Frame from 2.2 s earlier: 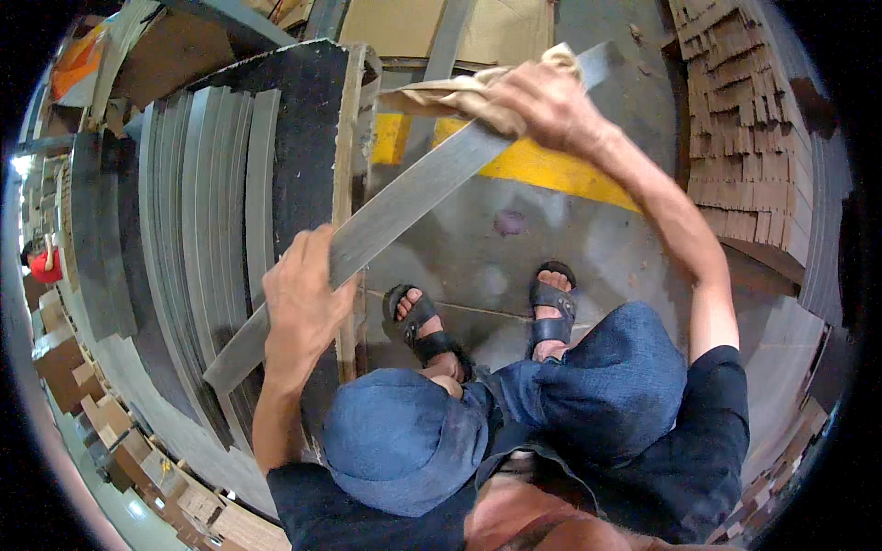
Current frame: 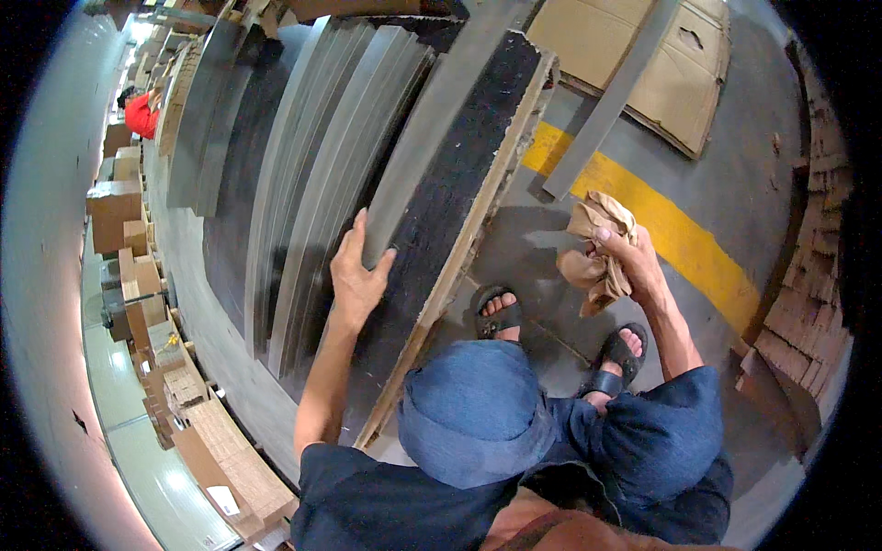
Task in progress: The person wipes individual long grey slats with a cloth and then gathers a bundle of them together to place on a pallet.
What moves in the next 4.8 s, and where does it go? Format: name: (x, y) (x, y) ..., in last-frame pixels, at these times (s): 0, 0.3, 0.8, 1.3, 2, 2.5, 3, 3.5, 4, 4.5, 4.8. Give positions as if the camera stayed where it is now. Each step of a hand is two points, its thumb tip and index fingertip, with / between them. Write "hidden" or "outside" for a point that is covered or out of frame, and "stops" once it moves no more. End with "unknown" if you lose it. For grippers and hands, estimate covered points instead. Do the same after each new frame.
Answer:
tan wiping cloth: (597, 251) (591, 254) (595, 261) (614, 278) (616, 137) (723, 103) (799, 145) (753, 155) (704, 118) (703, 188) (734, 150)
long grey slat: (425, 138) (389, 188) (378, 206) stops
long grey slat: (619, 91) (619, 91) (619, 91) (628, 68) (642, 139) (620, 193) (650, 207) (712, 126) (627, 138) (633, 218) (608, 210)
left hand: (391, 254)/(365, 210) (378, 266)/(352, 234) (446, 239)/(431, 207) (581, 182)/(567, 144) (509, 294)/(500, 271) (466, 334)/(461, 313) (515, 305)/(512, 282) (541, 288)/(533, 263) (561, 225)/(577, 182) (513, 268)/(519, 209) (463, 269)/(469, 236)
right hand: (600, 233)/(592, 212) (593, 243)/(590, 210) (610, 237)/(603, 206) (643, 263)/(627, 243) (605, 174)/(602, 153) (689, 123)/(686, 114) (791, 136)/(780, 133) (720, 132)/(704, 94) (648, 151)/(650, 134) (648, 201)/(649, 187) (728, 156)/(726, 148)

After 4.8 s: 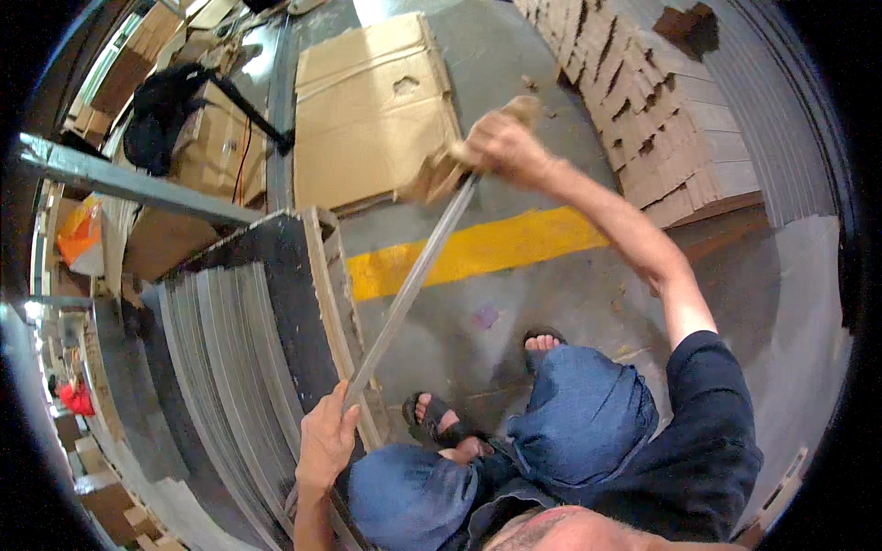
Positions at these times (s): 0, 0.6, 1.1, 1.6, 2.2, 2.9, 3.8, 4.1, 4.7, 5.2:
tan wiping cloth: (466, 154) (394, 239) (509, 194) (497, 224) stops
long grey slat: (407, 296) (416, 291) (321, 353) (267, 404) (276, 388) hidden hidden hidden hidden hidden
bundle of long grey slats: (281, 388) (281, 388) (281, 388) (281, 388) (281, 388) (216, 397) (412, 520) (509, 454) hidden hidden
left hand: (355, 408)/(343, 384) (390, 346)/(408, 362) (375, 458)/(355, 448) (342, 504)/(329, 504) (338, 478)/(302, 474) (362, 478)/(343, 483) outside unknown
right hand: (481, 154)/(472, 151) (406, 271)/(397, 262) (502, 186)/(504, 174) (439, 217)/(430, 198) (449, 234)/(437, 215) (411, 318)/(399, 312) (358, 482)/(370, 490) (289, 532)/(310, 504) unknown

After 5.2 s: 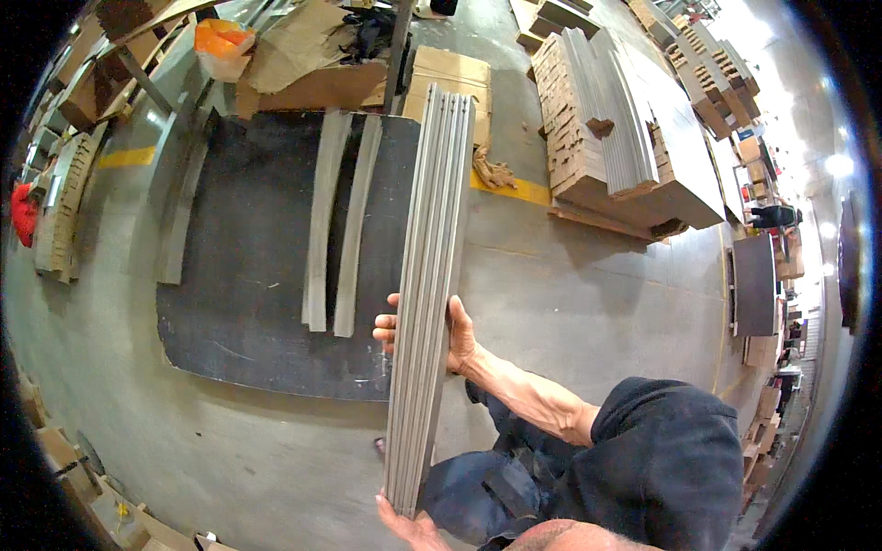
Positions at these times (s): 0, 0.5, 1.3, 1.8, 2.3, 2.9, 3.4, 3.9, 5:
bundle of long grey slats: (429, 289) (317, 434) (225, 402) (176, 365) (152, 313) (161, 232) (160, 214) (169, 228) (152, 215)
left hand: (376, 499)/(387, 484) (295, 546)/(301, 536) (250, 518)/(238, 511) (199, 476)/(200, 474) (162, 411)/(173, 410) (160, 302)/(173, 304) (156, 270)/(167, 272) (163, 283)/(167, 283) (141, 226)/(154, 234)
right hand: (461, 298)/(393, 298) (356, 403)/(308, 409) (245, 358)/(237, 369) (186, 323)/(185, 338) (160, 253)/(168, 270) (175, 179)/(178, 187) (177, 165)/(186, 174) (184, 162)/(193, 167) (175, 150)/(194, 141)

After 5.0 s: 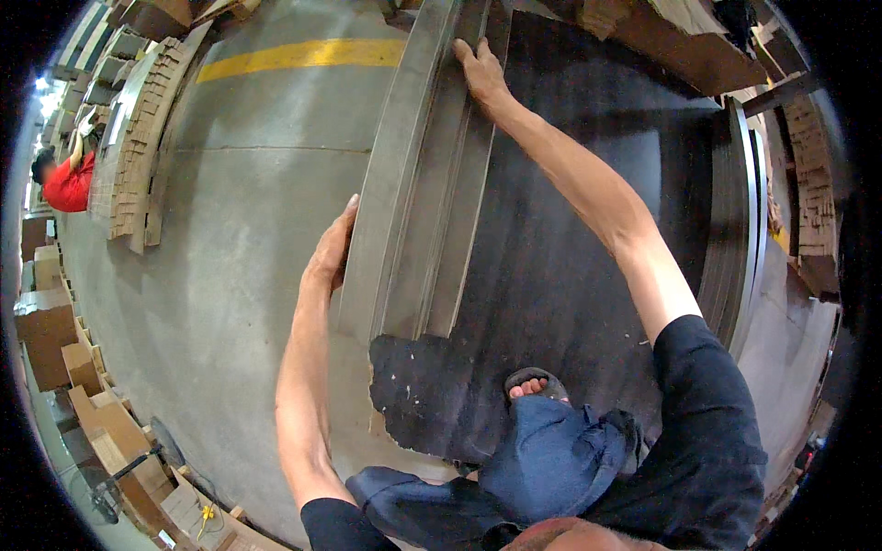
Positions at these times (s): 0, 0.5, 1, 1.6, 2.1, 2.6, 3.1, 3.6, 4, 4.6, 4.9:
bundle of long grey slats: (757, 234) (757, 234) (757, 234) (743, 276) (656, 272) (552, 260) (517, 315) (516, 315) (543, 280) (473, 184) (441, 179)
left hand: (355, 195)/(374, 211) (373, 193)/(380, 204) (408, 367)/(414, 349) (524, 343)/(524, 330) (573, 397)/(561, 338) (497, 400)/(473, 357) (487, 390)/(420, 365) (495, 383)/(450, 371) (492, 389)/(456, 384) (437, 341)/(446, 332) (413, 320)/(428, 316)
right hand: (454, 41)/(480, 40) (495, 54)/(504, 63) (699, 286)/(724, 264) (711, 314)/(732, 308) (641, 301)/(649, 282) (517, 309)/(514, 299) (533, 262)/(519, 267) (549, 272)/(519, 268) (577, 245)/(542, 236) (480, 124)/(473, 144) (448, 120)/(451, 146)

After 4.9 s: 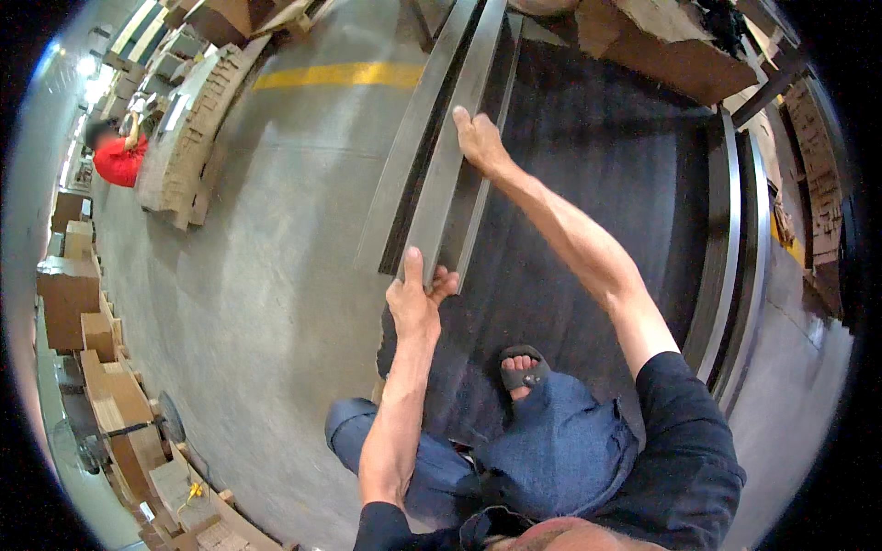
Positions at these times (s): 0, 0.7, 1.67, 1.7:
bundle of long grey slats: (448, 145) (444, 168) stops
left hand: (415, 253)/(432, 261) (402, 291)/(405, 286) (399, 152)/(409, 166) (401, 151)/(413, 168)
right hand: (457, 105)/(464, 133) (455, 117)/(475, 121) (455, 105)/(473, 93) (453, 114)/(469, 99)

